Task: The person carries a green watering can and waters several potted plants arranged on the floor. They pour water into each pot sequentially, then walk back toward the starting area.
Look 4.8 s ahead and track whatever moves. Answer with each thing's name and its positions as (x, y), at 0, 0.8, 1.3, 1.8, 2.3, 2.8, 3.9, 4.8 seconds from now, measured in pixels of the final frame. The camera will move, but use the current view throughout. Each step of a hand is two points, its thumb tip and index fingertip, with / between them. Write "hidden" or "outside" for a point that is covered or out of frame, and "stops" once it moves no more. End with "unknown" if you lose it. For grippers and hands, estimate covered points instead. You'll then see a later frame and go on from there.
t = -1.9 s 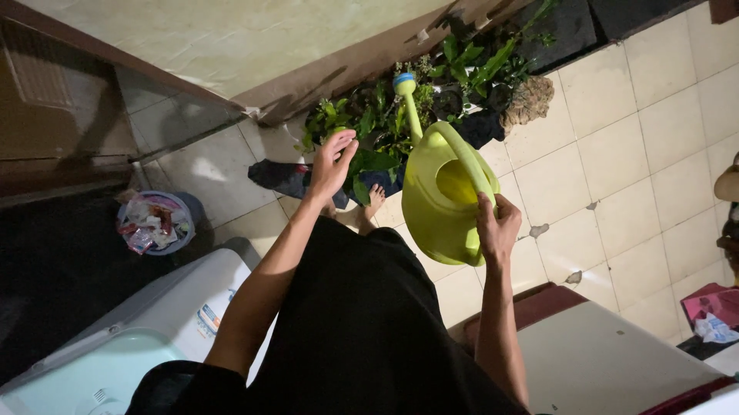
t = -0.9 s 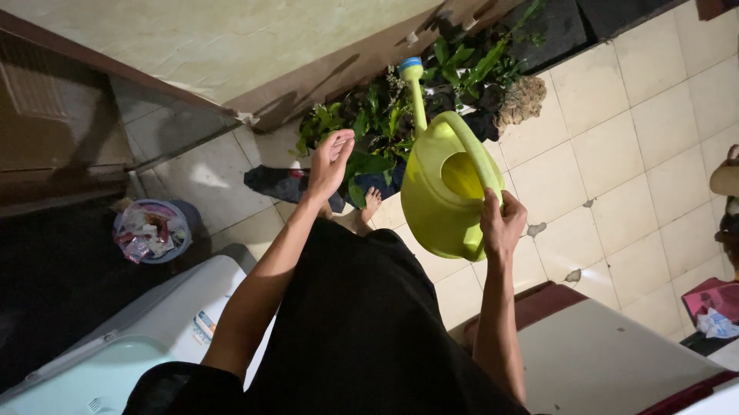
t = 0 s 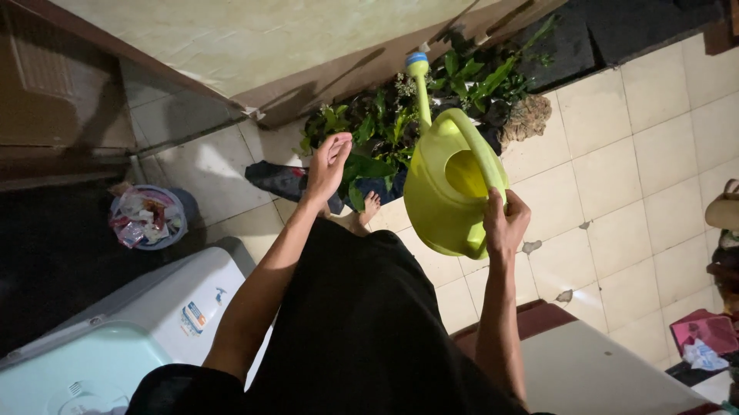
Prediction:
green watering can: (454, 184) (442, 177) (433, 175) (430, 182) (442, 194) (449, 190) (438, 188) (454, 207)
left hand: (350, 141)/(351, 133) (342, 143)/(342, 134) (335, 140)/(337, 132) (340, 137)/(341, 130) (350, 139)/(351, 131) (349, 139)/(350, 132) (349, 137)/(350, 129) (371, 138)/(371, 131)
right hand: (494, 191)/(488, 204) (481, 181)/(478, 198) (471, 176)/(467, 190) (468, 186)/(465, 198) (475, 198)/(472, 210) (485, 192)/(482, 207) (473, 194)/(469, 205) (490, 218)/(484, 231)

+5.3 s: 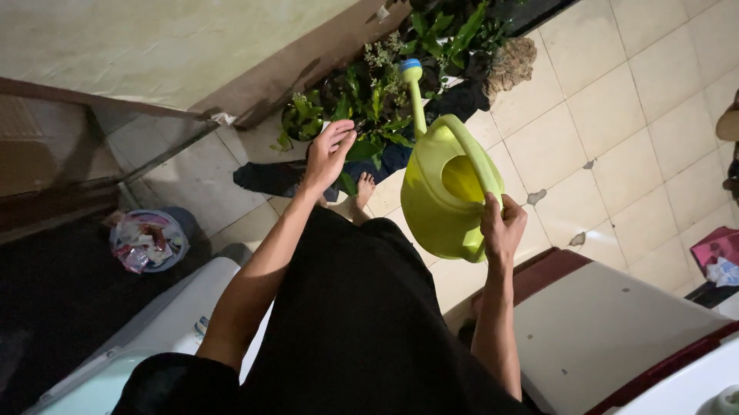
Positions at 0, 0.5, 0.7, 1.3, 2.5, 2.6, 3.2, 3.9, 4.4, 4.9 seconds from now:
green watering can: (449, 189) (464, 195) (468, 193) (473, 181) (470, 199) (472, 200) (474, 193) (467, 195) (473, 201) (477, 191)
left hand: (355, 131)/(353, 119) (378, 134)/(375, 121) (384, 138)/(379, 124) (385, 134)/(380, 121) (385, 138)/(381, 125) stops
right hand: (489, 196)/(485, 211) (504, 201)/(496, 215) (507, 199)/(500, 212) (512, 189)/(505, 203) (507, 206)/(500, 219) (509, 206)/(502, 219) (514, 199)/(507, 212) (504, 200)/(497, 213) (510, 204)/(502, 217) (514, 196)/(507, 209)

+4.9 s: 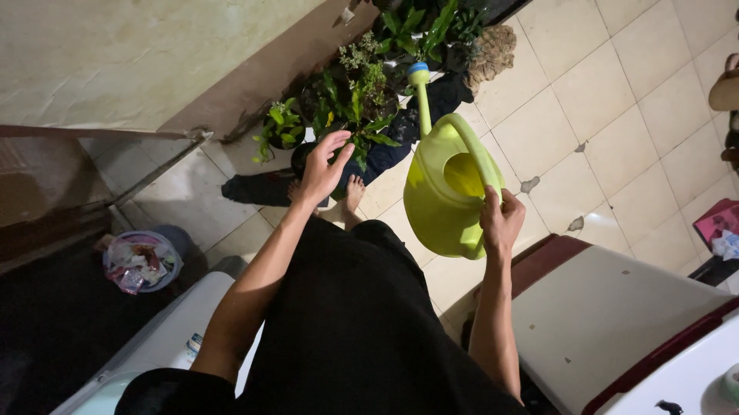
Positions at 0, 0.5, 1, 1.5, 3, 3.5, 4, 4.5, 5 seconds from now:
green watering can: (451, 187) (445, 186) (445, 196) (454, 191) (455, 172) (454, 159) (451, 159) (457, 178) (448, 183)
left hand: (354, 144)/(351, 132) (354, 145)/(352, 132) (360, 145)/(357, 132) (360, 145)/(356, 132) (371, 148)/(367, 135) (365, 140)/(361, 128) (364, 139)/(360, 126) (368, 148)/(362, 135) (352, 158)/(347, 145)
right hand: (489, 189)/(483, 202) (483, 187)/(478, 201) (482, 196)/(478, 211) (491, 191)/(486, 206) (495, 171)/(488, 186) (496, 156)/(491, 172) (492, 151)/(487, 171) (495, 176)/(491, 191) (484, 177)/(482, 193)

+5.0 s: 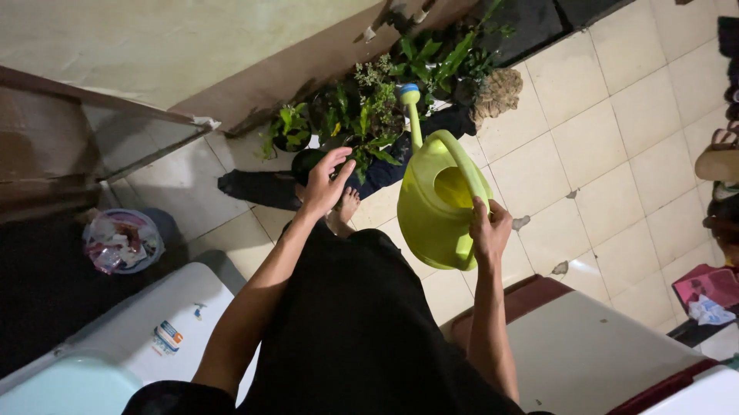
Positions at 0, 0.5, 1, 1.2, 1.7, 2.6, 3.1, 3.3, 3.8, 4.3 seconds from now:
green watering can: (443, 201) (421, 172) (425, 150) (430, 143) (441, 141) (442, 134) (437, 132) (436, 135) (444, 143) (451, 142)
left hand: (354, 162)/(352, 149) (328, 143)/(326, 131) (333, 129)/(330, 118) (339, 122)/(335, 112) (344, 118)/(341, 107) (342, 119)/(338, 109) (342, 117)/(339, 107) (343, 116)/(339, 106) stops
right hand: (478, 199)/(475, 215) (462, 169)/(458, 186) (464, 139)/(460, 156) (469, 133)/(465, 149) (480, 131)/(475, 145) (482, 123)/(477, 138) (477, 121)/(473, 136) (479, 122)/(474, 138) (484, 130)/(480, 145) (494, 126)/(489, 142)

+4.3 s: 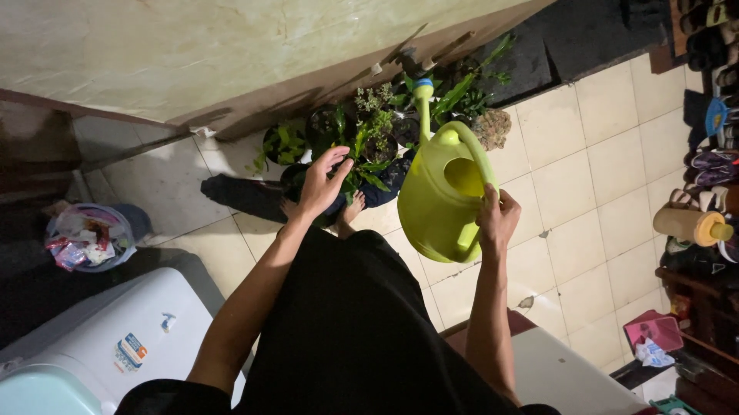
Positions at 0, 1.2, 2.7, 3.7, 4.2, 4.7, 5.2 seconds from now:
green watering can: (446, 193) (435, 185) (440, 167) (443, 169) stops
right hand: (488, 185)/(481, 199) (478, 177)/(472, 192) (485, 159)/(478, 175) (487, 163)/(481, 178) (488, 166)/(481, 180) stops

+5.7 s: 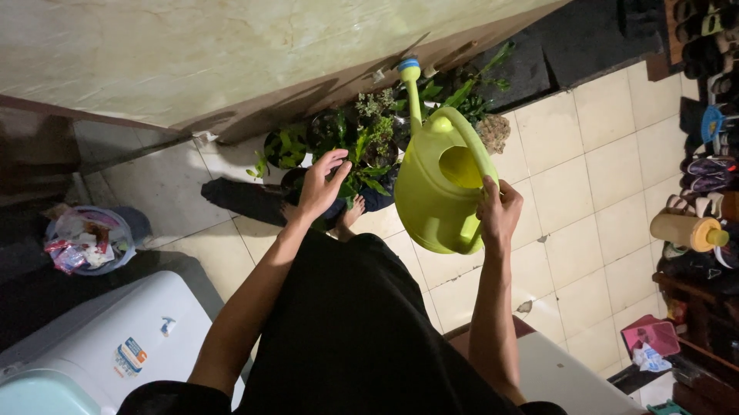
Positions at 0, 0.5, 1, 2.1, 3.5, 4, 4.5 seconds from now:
green watering can: (443, 182) (442, 183) (443, 185) (442, 194) (467, 221) (473, 223) (471, 229)
left hand: (350, 162)/(347, 149) (349, 162)/(346, 150) (351, 165)/(348, 152) (355, 165)/(351, 153) (377, 170)/(372, 157) (385, 173)/(381, 160) (390, 174)/(386, 161)
right hand: (487, 179)/(481, 192) (485, 180)/(478, 194) (484, 182)/(478, 195) (481, 193)/(476, 207) (510, 224)/(503, 238) (514, 227)/(506, 239) (513, 234)/(505, 246)

